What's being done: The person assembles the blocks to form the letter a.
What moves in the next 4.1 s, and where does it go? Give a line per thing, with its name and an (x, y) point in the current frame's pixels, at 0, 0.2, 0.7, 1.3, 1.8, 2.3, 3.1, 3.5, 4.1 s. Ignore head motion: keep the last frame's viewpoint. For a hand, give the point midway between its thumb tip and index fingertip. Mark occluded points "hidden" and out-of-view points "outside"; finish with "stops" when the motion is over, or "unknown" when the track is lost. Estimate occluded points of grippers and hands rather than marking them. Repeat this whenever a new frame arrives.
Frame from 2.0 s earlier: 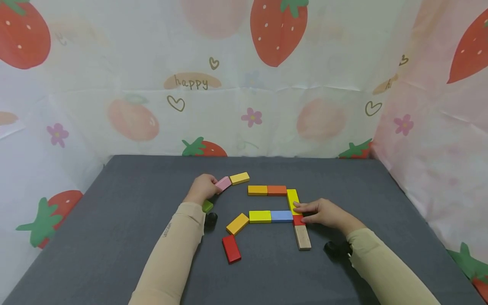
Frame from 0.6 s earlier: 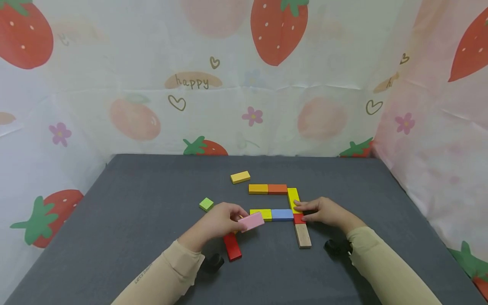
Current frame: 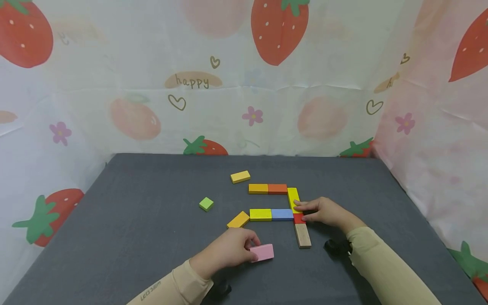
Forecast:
left hand: (256, 247) (256, 251) (256, 258) (233, 227) (235, 217) (236, 220) (227, 240) (229, 239) (249, 251)

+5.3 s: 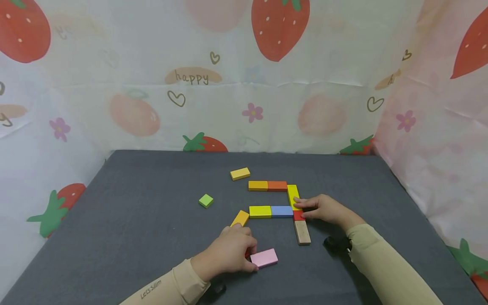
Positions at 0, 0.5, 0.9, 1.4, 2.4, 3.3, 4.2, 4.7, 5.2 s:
small green square block: (206, 201) (206, 201) (206, 201) (207, 200) (203, 205) (206, 203) (253, 219) (280, 241) (285, 253)
left hand: (252, 256) (246, 238) (217, 200) (205, 192) (208, 200) (206, 200) (250, 212) (274, 233) (279, 242)

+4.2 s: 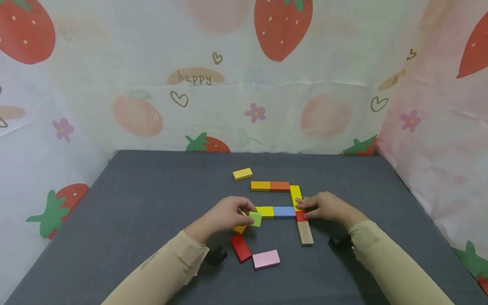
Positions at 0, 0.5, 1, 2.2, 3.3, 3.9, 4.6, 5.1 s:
small green square block: (255, 219) (282, 242) (288, 254) stops
left hand: (252, 213) (276, 234) (282, 243) (284, 252) (300, 231) (298, 231) (287, 228) (299, 236)

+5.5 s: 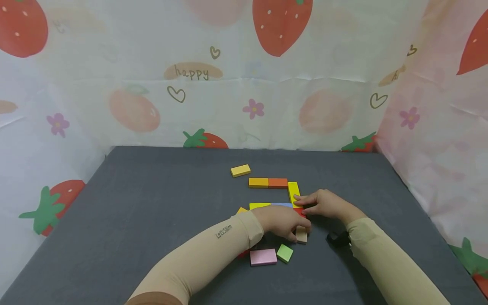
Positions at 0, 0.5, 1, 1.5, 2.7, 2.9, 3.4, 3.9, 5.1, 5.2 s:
left hand: (296, 232) (287, 218) (242, 208) (243, 212) (230, 236) (231, 237) (234, 237) (254, 251) (256, 256) (257, 257)

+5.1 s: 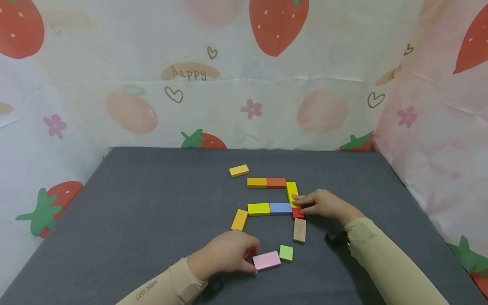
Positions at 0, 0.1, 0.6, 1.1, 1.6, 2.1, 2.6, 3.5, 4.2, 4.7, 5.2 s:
left hand: (254, 256) (256, 257) (255, 255) (259, 255) (259, 252) (282, 246) (285, 243) (281, 240) (282, 238) (284, 239) (288, 226)

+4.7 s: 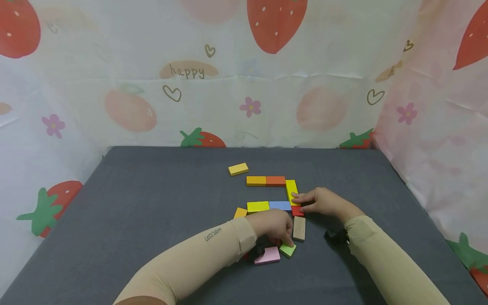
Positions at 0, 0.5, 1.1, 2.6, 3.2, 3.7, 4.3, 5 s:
left hand: (283, 236) (288, 224) (289, 225) (289, 231) (291, 226) (289, 221) (280, 241) (280, 237)

